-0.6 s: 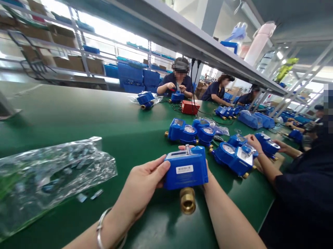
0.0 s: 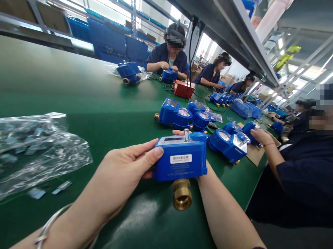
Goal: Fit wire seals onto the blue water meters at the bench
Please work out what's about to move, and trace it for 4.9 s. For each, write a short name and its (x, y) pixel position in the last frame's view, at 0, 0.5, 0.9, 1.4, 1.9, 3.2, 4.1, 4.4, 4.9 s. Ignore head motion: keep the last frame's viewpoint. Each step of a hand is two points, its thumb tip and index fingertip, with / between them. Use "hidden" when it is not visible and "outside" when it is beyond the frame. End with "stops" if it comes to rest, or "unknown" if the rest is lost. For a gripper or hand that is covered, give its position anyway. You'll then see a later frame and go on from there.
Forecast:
blue water meter: (181, 160) (182, 162) (183, 176) (181, 175) (181, 171) (181, 171) (182, 165) (182, 166) (183, 169)
small pale blue wire seal: (36, 193) (36, 193) (36, 193) hidden hidden hidden (231, 199) (229, 199) (207, 195)
left hand: (164, 152)/(162, 144) (164, 155)/(161, 145) (167, 191)/(171, 171) (26, 202)/(54, 189) (18, 198)/(27, 196) (186, 225)/(175, 197) (178, 195)/(167, 157) (177, 196)/(166, 158) (179, 197)/(163, 164)
right hand: (182, 135)/(176, 133) (183, 137)/(177, 134) (185, 147)/(178, 139) (201, 141)/(187, 137) (215, 224)/(215, 205) (224, 219)/(218, 213) (227, 211)/(233, 206) (222, 213)/(227, 209) (218, 209)/(215, 201)

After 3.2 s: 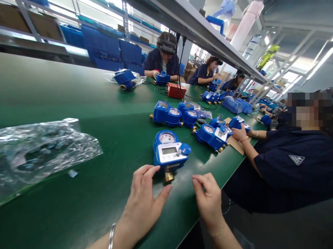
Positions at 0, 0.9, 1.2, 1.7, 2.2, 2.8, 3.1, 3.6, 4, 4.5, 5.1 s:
blue water meter: (170, 152) (168, 152) (168, 152) (167, 152) (147, 153) stops
small pale blue wire seal: hidden (209, 177) (208, 176) (193, 176) (180, 175) (191, 191) (184, 183) (178, 176) (171, 176) (168, 181) (165, 184)
left hand: (169, 186)/(161, 170) (166, 172)/(155, 145) (165, 173)/(154, 145) (166, 172)/(152, 149) (180, 176)/(181, 173) (167, 206)/(170, 212) (151, 194)/(149, 201) (148, 185)/(150, 169) (150, 195)/(152, 200) (149, 195)/(150, 203) (151, 189)/(147, 182)
right hand: (196, 183)/(192, 180) (201, 180)/(201, 174) (197, 182)/(197, 176) (195, 180)/(191, 174) (185, 171)/(182, 168) (195, 185)/(192, 183) (176, 196)/(177, 179) (172, 180)/(172, 175) (164, 180)/(162, 175) (160, 185)/(157, 180) (154, 191)/(159, 176)

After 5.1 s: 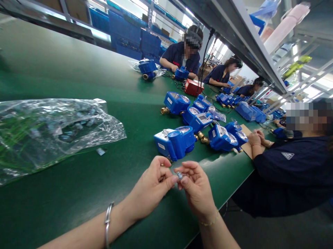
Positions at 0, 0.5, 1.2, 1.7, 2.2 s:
left hand: (178, 177)/(173, 170) (180, 175)/(180, 176) (178, 176)/(179, 177) (176, 174)/(179, 184) (174, 174)/(178, 181)
right hand: (182, 180)/(185, 167) (177, 183)/(185, 167) (178, 186)/(173, 178) (178, 181)/(174, 184) (178, 181)/(173, 181)

